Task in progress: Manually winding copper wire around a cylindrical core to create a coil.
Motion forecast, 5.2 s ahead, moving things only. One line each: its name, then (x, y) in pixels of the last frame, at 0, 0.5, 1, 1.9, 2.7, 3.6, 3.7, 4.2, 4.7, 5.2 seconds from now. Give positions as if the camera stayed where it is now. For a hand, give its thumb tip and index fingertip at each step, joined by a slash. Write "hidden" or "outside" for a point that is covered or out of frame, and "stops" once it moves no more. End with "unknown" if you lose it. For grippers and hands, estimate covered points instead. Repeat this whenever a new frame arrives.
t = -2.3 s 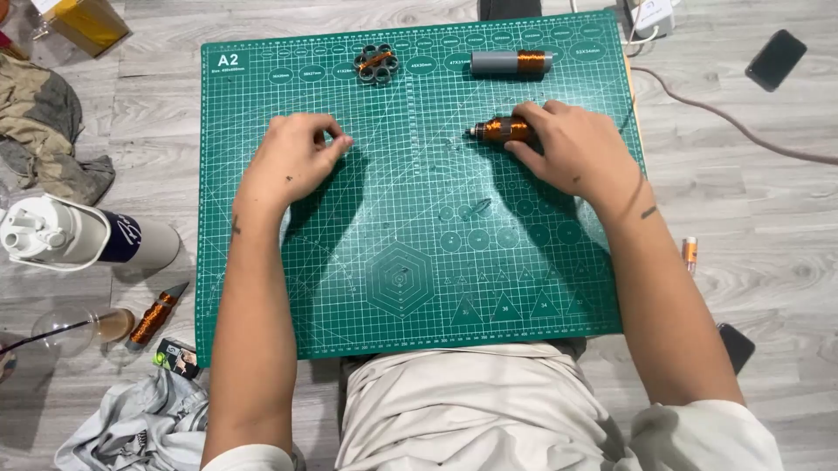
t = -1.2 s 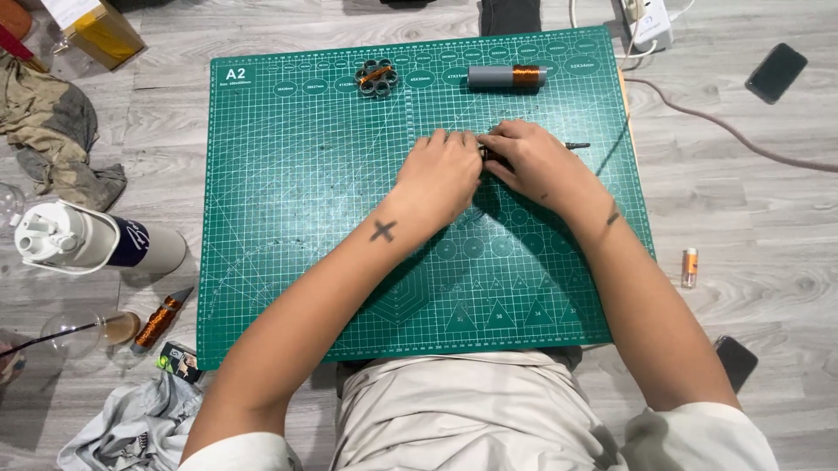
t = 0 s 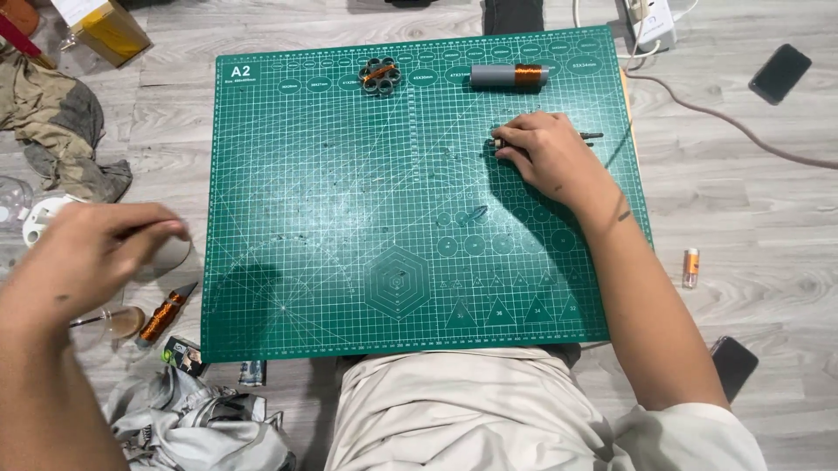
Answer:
left hand: (166, 235)/(182, 236) (463, 171)/(472, 136) (475, 159)/(483, 140) (340, 193)/(323, 172) (83, 275)/(40, 259) (485, 156)/(488, 144) (472, 155)/(476, 149) (392, 212)/(380, 190) (299, 234)/(278, 209) (174, 263)/(157, 236)
right hand: (498, 154)/(492, 134) (497, 153)/(493, 136) (499, 151)/(494, 139) (498, 148)/(495, 133) (495, 148)/(496, 130) (507, 152)/(496, 155) (507, 148)/(490, 150) (509, 147)/(490, 151) (509, 145)/(490, 148) (514, 145)/(487, 144)

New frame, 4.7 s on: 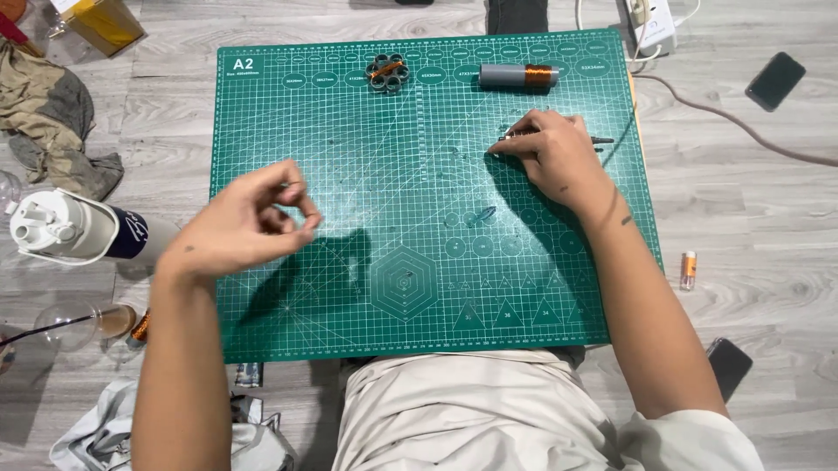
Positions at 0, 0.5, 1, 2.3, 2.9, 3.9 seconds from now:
grey plastic tube with copper coil: (519, 76) (519, 76) (519, 76) (519, 76) (412, 99) (396, 191)
thin copper wire strand: hidden hidden hidden hidden (473, 184) (437, 188)
left hand: (306, 236)/(285, 210) (173, 265)/(156, 237) (286, 260)/(266, 236) (465, 102)/(492, 55) (420, 83)/(418, 57) (410, 206)/(420, 186)
right hand: (517, 147)/(497, 150) (522, 148)/(494, 147) (514, 153)/(497, 138) (455, 201)/(444, 209) (478, 181)/(475, 188) (448, 182)/(445, 187)

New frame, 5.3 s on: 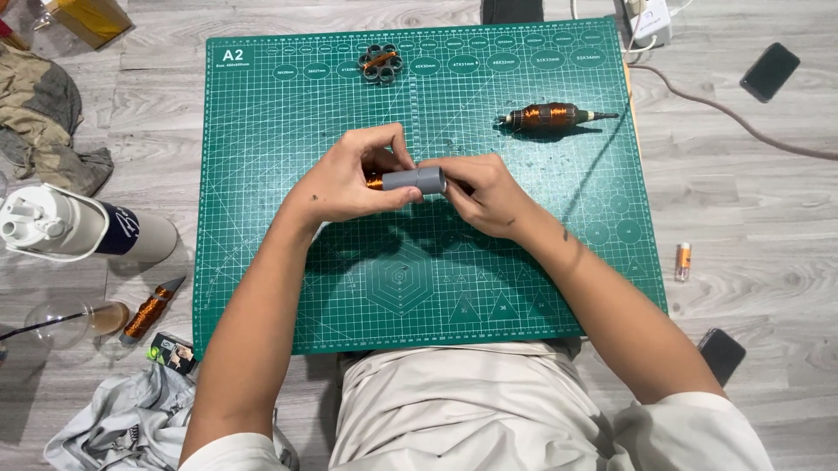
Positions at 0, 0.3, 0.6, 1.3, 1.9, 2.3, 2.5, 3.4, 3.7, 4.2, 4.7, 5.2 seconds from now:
grey plastic tube with copper coil: (402, 181) (391, 164) (400, 182) (414, 195) (406, 197) (409, 179) (397, 167) (396, 175) (423, 209) (400, 188) (393, 181) (408, 196)
thin copper wire strand: (419, 170) (410, 188) (426, 195) (432, 181) (436, 197) (431, 179) (419, 190) (420, 190) (443, 189) (428, 193) (414, 208) (434, 196)
left hand: (419, 195)/(414, 170) (403, 176)/(398, 155) (408, 195)/(406, 180) (427, 208)/(423, 190) (421, 211)/(426, 195) (431, 193)/(420, 170) (406, 179)/(401, 157) (407, 187)/(402, 170) (434, 224)/(434, 204) (409, 204)/(412, 186) (405, 192)/(400, 174) (423, 212)/(415, 197)
right hand: (444, 180)/(416, 173) (420, 201)/(412, 210) (432, 204)/(427, 212) (438, 177)/(411, 182) (443, 191)/(446, 208) (444, 192)/(442, 207) (429, 199)/(430, 212) (429, 199)/(428, 209) (447, 173)/(440, 190) (434, 192)/(427, 208) (415, 221)/(418, 236) (438, 188)/(435, 205)

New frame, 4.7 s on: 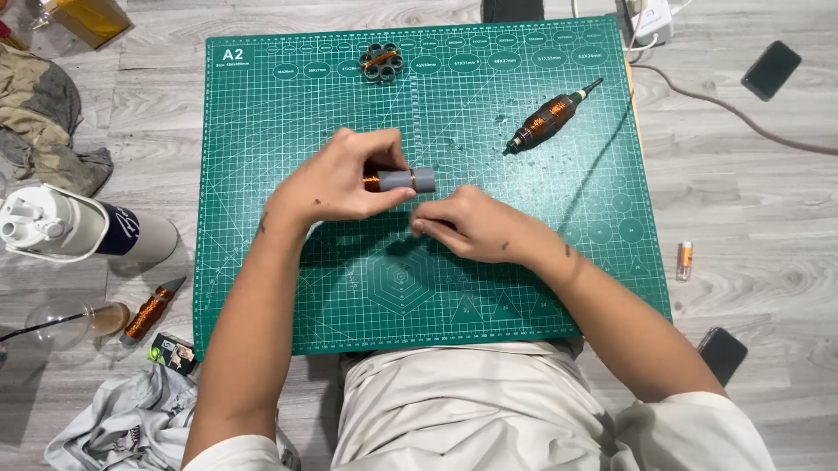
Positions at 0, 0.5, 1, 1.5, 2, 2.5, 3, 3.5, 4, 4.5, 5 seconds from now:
grey plastic tube with copper coil: (394, 181) (409, 196) (424, 214) (389, 165) (417, 214) (397, 177) (386, 174) (420, 212) (392, 174) (404, 183) (417, 208)
thin copper wire strand: (415, 208) (435, 196) (445, 189) (410, 203) (441, 186) (424, 198) (409, 195) (441, 184) (421, 203) (425, 188) (443, 178)
left hand: (406, 191)/(400, 174) (423, 212)/(416, 197) (437, 223)/(436, 211) (399, 174)/(397, 160) (430, 229)/(432, 212) (411, 190)/(404, 171) (403, 187)/(398, 165) (433, 227)/(433, 209) (402, 186)/(399, 170) (424, 198)/(416, 174) (431, 220)/(431, 203)
right hand: (416, 221)/(419, 236) (439, 187)/(436, 205) (454, 156)/(441, 173) (415, 213)/(416, 230) (447, 161)/(442, 178) (436, 202)/(429, 216) (421, 207)/(417, 219) (449, 165)/(441, 182) (429, 206)/(427, 222) (438, 194)/(421, 203) (451, 153)/(442, 165)

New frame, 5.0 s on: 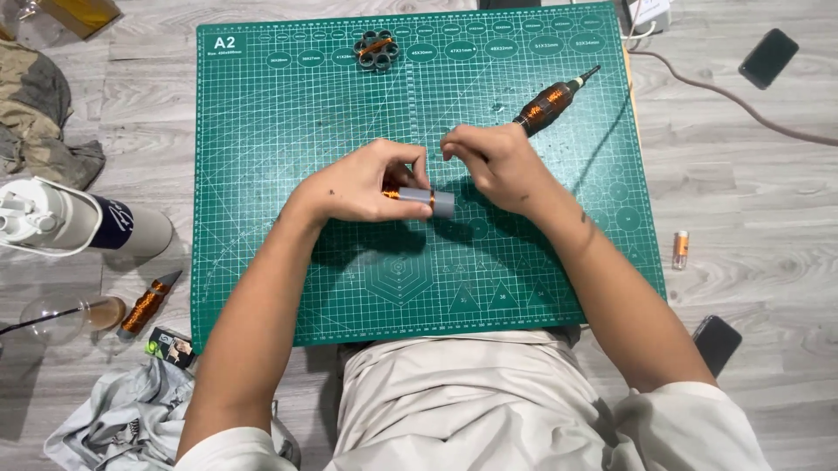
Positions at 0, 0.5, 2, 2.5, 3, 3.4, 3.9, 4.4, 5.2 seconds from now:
grey plastic tube with copper coil: (414, 198) (404, 181) (393, 151) (409, 175) (425, 203) (387, 159) (409, 195) (424, 193) (408, 162)
thin copper wire strand: (440, 166) (433, 169) (413, 180) (438, 172) (440, 169) (408, 191) (428, 177) (448, 167) (426, 181)
left hand: (428, 209)/(428, 192) (419, 197)/(414, 178) (408, 161)/(397, 141) (423, 188)/(423, 173) (435, 218)/(434, 199) (398, 175)/(391, 150) (411, 215)/(421, 185) (419, 209)/(430, 185) (412, 182)/(405, 156)
right hand: (448, 141)/(439, 153) (441, 153)/(435, 173) (422, 194)/(408, 196) (445, 156)/(436, 178) (443, 141)/(433, 159) (419, 205)/(420, 214) (435, 162)/(428, 180) (454, 142)/(448, 165) (437, 189)/(414, 188)

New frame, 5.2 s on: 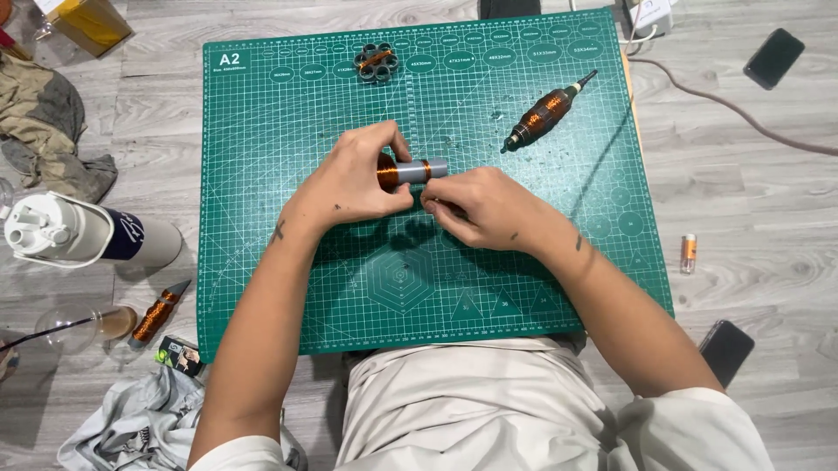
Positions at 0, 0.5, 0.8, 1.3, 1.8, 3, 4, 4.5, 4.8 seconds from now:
grey plastic tube with copper coil: (406, 171) (419, 197) (401, 166) (389, 151) (400, 160) (402, 172) (397, 159) (401, 150) (419, 197)
thin copper wire strand: (424, 190) (436, 174) (419, 192) (397, 199) (410, 187) (412, 174) (414, 193) (412, 185) (436, 175)
left hand: (411, 191)/(403, 165) (425, 214)/(428, 182) (406, 184)/(400, 157) (397, 169)/(386, 140) (405, 176)/(397, 146) (410, 186)/(404, 159) (401, 170)/(390, 146) (405, 162)/(395, 137) (421, 215)/(422, 185)
right hand: (435, 198)/(413, 197) (434, 186)/(424, 191) (425, 192)/(416, 203) (408, 221)/(395, 230) (424, 203)/(411, 214) (437, 187)/(424, 198) (426, 200)/(417, 213) (421, 199)/(420, 213) (447, 155)/(436, 168)

